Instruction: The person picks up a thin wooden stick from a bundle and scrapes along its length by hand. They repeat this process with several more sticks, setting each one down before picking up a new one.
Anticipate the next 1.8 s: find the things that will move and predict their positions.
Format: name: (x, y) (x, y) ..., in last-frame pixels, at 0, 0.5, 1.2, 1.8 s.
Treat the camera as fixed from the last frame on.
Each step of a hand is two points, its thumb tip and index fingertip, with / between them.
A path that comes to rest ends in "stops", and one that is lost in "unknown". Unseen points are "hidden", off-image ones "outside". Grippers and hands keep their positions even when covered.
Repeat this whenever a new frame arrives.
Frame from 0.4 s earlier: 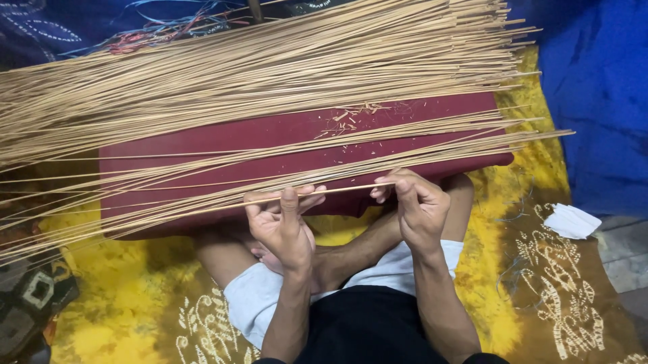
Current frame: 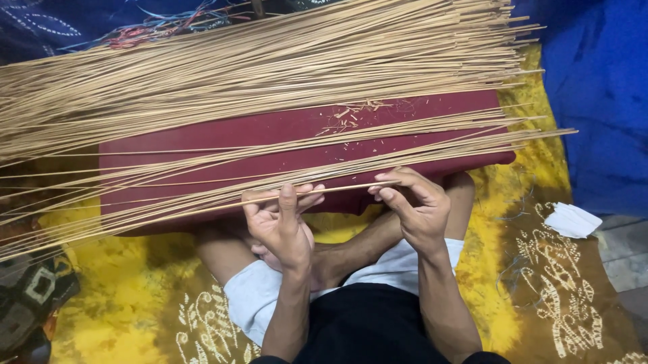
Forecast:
left hand: (284, 184)/(272, 194) (309, 186)/(297, 195) (281, 184)/(270, 194) (331, 182)/(306, 174)
right hand: (383, 186)/(377, 182) (426, 166)/(407, 201) (382, 185)/(373, 189) (375, 179)/(382, 173)

